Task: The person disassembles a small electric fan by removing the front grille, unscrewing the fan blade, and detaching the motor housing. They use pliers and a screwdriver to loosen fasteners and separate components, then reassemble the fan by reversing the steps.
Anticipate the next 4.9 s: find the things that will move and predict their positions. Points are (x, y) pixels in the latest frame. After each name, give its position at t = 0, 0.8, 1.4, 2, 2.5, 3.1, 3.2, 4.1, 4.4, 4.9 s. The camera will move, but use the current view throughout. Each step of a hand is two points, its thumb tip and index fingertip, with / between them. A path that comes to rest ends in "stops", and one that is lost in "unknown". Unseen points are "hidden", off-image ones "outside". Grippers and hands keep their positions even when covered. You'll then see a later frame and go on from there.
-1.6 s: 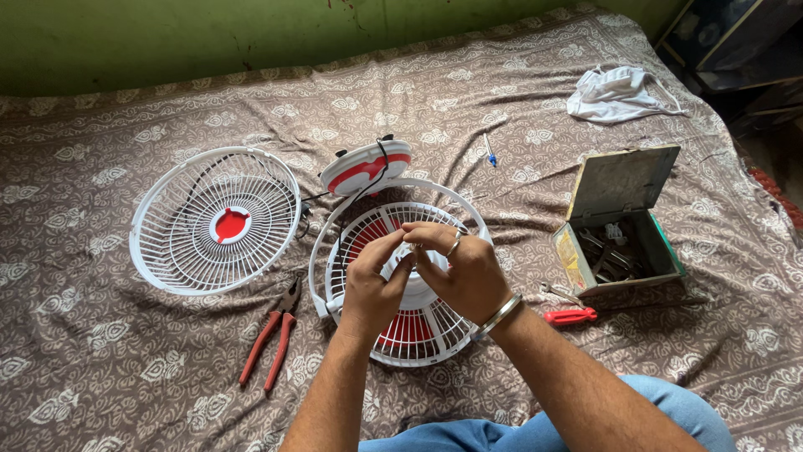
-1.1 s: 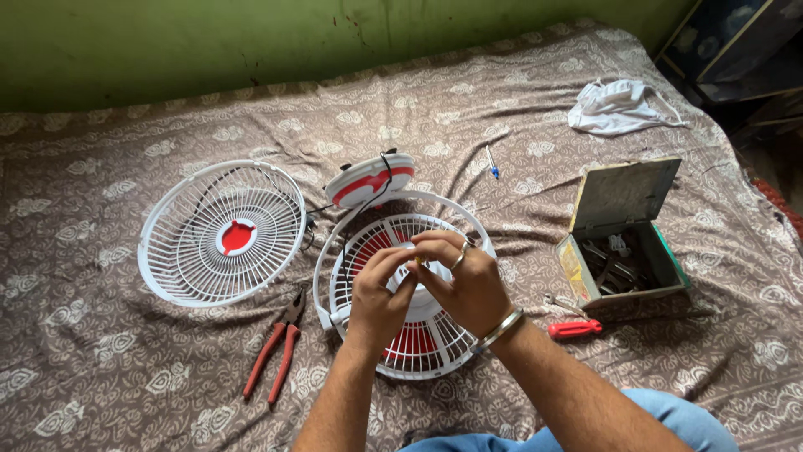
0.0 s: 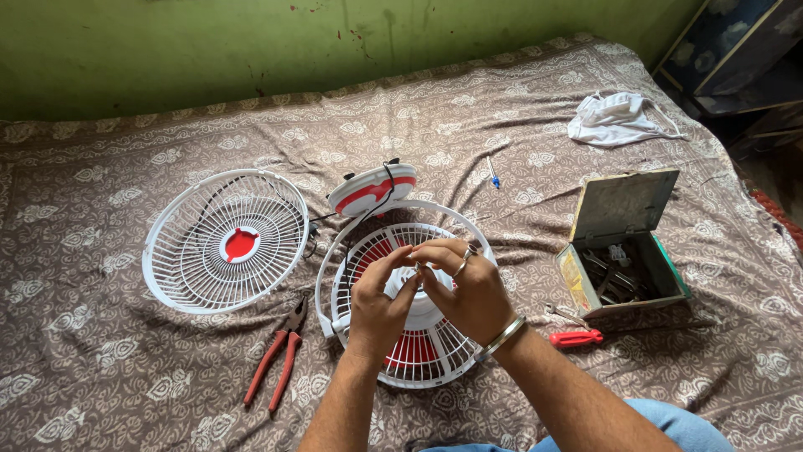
white plastic motor cover: (420, 299) (420, 299) (410, 285) (409, 284) (410, 281) (408, 283) (408, 283) (414, 287) (410, 285) (404, 291)
small yellow screwdriver: (419, 267) (422, 258) hidden hidden hidden hidden hidden hidden hidden (544, 232)
left hand: (419, 275)/(410, 247) (428, 295)/(400, 241) (421, 329)/(386, 261) (419, 325)/(385, 263) (425, 321)/(384, 260) (422, 320)/(385, 261) (422, 319)/(385, 261) (421, 320)/(387, 261) (420, 320)/(386, 260) (426, 317)/(384, 252)
right hand: (422, 270)/(416, 255) (431, 259)/(429, 241) (422, 278)/(424, 265) (420, 281)/(420, 275) (420, 277)/(421, 267) (422, 279)/(421, 269) (422, 279)/(422, 268) (474, 247)/(476, 244) (509, 290)/(515, 280) (519, 233)/(524, 226)

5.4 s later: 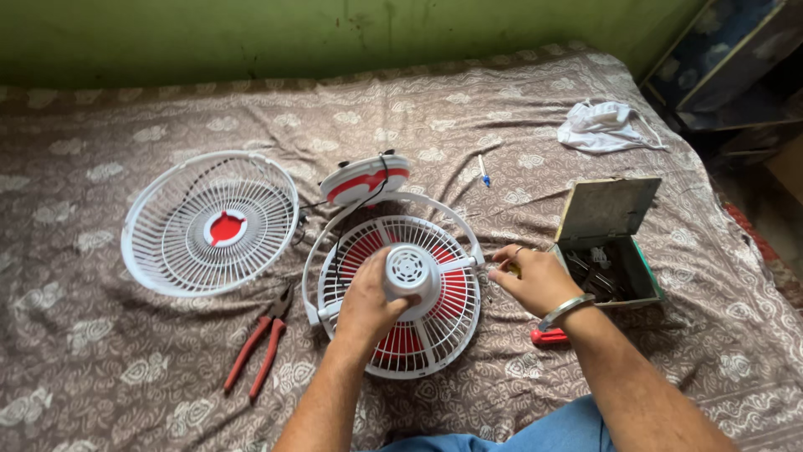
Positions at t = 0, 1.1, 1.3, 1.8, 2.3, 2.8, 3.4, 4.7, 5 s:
white plastic motor cover: (409, 275) (411, 275) (410, 276) (403, 260) (370, 234) (408, 251) (416, 222) (540, 256) (549, 254)
small yellow screwdriver: (512, 266) hidden hidden (532, 231) (497, 242) (496, 240) (494, 237) hidden hidden
metal toolbox with hinged lid: (607, 266) (628, 250) stops
left hand: (420, 305)/(389, 246) (418, 308)/(386, 249) (419, 308)/(388, 252) (405, 280)/(374, 240) (317, 241)/(358, 233) (376, 251)/(412, 248) (357, 240)/(390, 239) (354, 246)/(355, 230) (364, 253)/(361, 240)
right hand: (492, 274)/(498, 259) (585, 254)/(596, 251) (586, 253)/(607, 250) (504, 227)/(513, 221) (469, 238)/(471, 224) (464, 245)/(457, 243) (475, 239)/(467, 228) (533, 241)/(557, 227) (569, 209)/(580, 191)

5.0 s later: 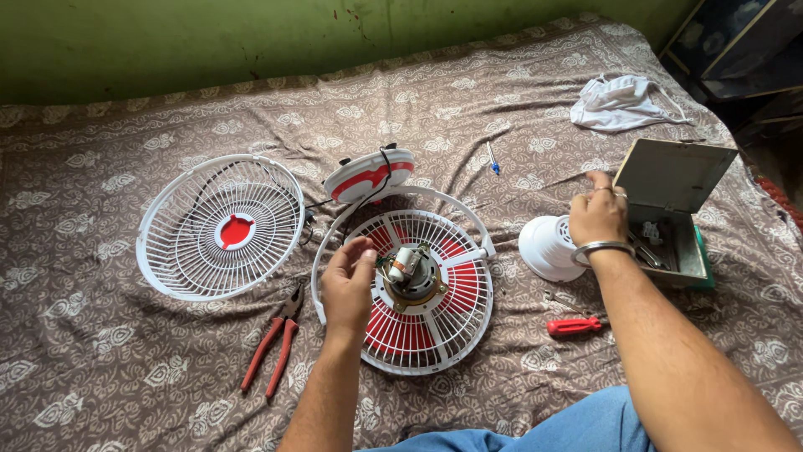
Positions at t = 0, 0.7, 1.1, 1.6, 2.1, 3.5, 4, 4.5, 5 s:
small yellow screwdriver: hidden (487, 262) (481, 264) (474, 256) (481, 245) (489, 272) (493, 270) (454, 271) (448, 279)
left hand: (369, 254)/(366, 240) (402, 316)/(388, 297) (396, 312)/(397, 296) (402, 315)/(396, 295) (305, 331)/(272, 305) (329, 311)/(323, 312) (340, 330)/(336, 333) stops
right hand: (580, 197)/(591, 177) (497, 245)/(505, 232) (482, 251)/(485, 240) (474, 263)/(470, 245) (475, 254)/(477, 229) (478, 285)/(490, 289) (483, 282)/(494, 285) (440, 283)/(436, 272) (442, 280)/(441, 280)

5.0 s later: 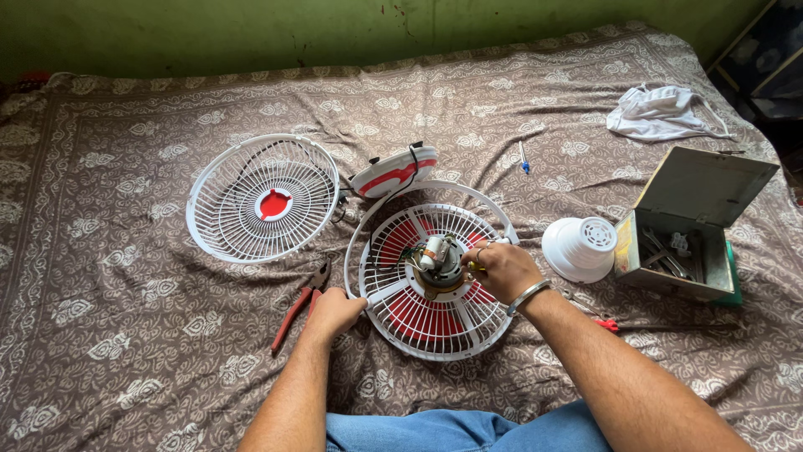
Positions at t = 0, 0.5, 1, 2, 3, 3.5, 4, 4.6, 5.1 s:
small yellow screwdriver: (473, 266) (475, 268) (472, 268) (475, 267) (483, 245) (475, 239) (469, 246) stops
left hand: (363, 303)/(356, 310) (363, 304)/(356, 310) (363, 305)/(357, 309) (364, 306)/(356, 309) (365, 305)/(357, 309) (371, 287)/(341, 269) stops
right hand: (466, 266)/(466, 266) (469, 269)/(460, 264) (466, 268)/(463, 264) (468, 268)/(468, 268) (491, 253)/(485, 243) (480, 240)/(484, 224) (471, 247)/(474, 230) stops

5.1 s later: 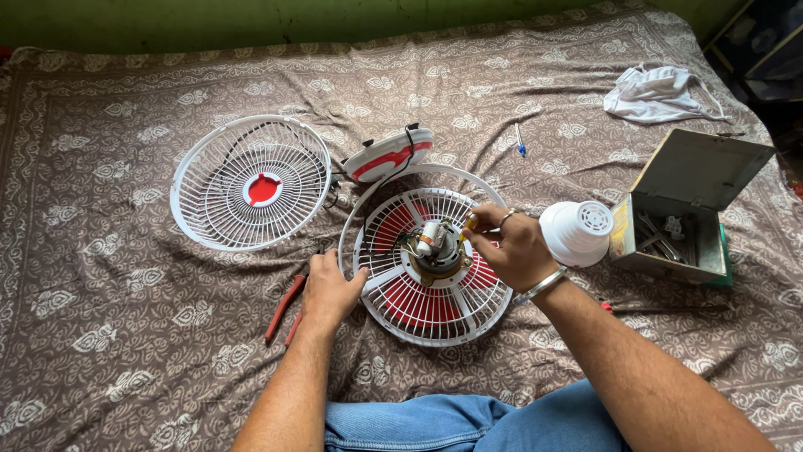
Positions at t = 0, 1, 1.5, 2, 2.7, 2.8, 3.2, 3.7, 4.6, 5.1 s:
small yellow screwdriver: (465, 230) (465, 249) (462, 250) (475, 224) (486, 219) (486, 219) (486, 220) (486, 223) stops
red-handled pliers: (290, 296) (290, 296) (290, 296) (290, 296) (316, 282) (318, 282) (319, 282) (318, 279) (314, 242) (332, 239)
left hand: (364, 273)/(331, 252) (383, 278)/(356, 245) (383, 278)/(356, 243) (336, 260)/(321, 241) (318, 301)/(291, 276) (321, 302)/(291, 275) (322, 302)/(293, 276) (318, 282)/(301, 277) (315, 247)/(303, 248) (334, 235)/(319, 241)
right hand: (467, 232)/(469, 217) (463, 257)/(462, 247) (459, 248)/(461, 250) (478, 230)/(475, 220) (480, 221)/(485, 205) stops

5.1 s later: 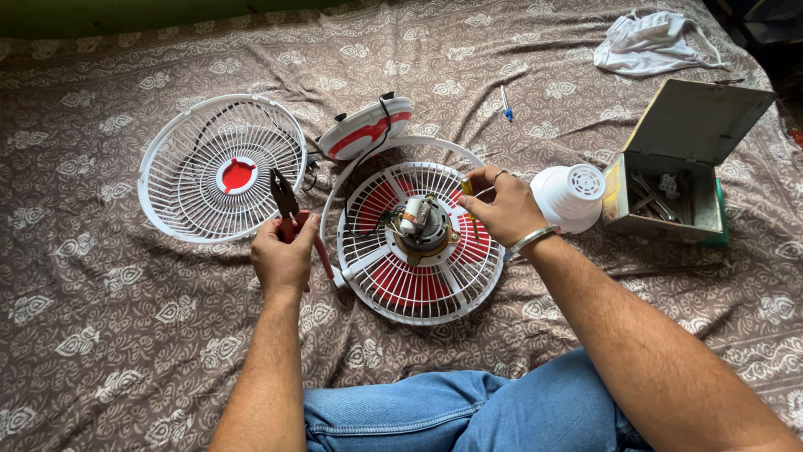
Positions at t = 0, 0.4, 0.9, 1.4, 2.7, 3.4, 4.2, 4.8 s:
small yellow screwdriver: (469, 201) (470, 201) (469, 202) (469, 204) (462, 200) (449, 206) stops
red-handled pliers: (294, 227) (291, 226) (281, 230) (287, 231) (355, 255) (365, 279) (368, 289) (378, 290)
left hand: (314, 220)/(300, 226) (311, 216)/(296, 229) (298, 214)/(286, 224) (304, 217)/(288, 221) (362, 256)/(362, 246) (376, 275)/(373, 274) (380, 289)/(383, 281) (390, 300)/(388, 286)
right hand: (463, 199)/(468, 181) (463, 199)/(468, 181) (461, 201)/(467, 183) (461, 203)/(466, 184) (455, 207)/(463, 192) (449, 204)/(458, 188) (443, 211)/(456, 197) (444, 212)/(458, 196)

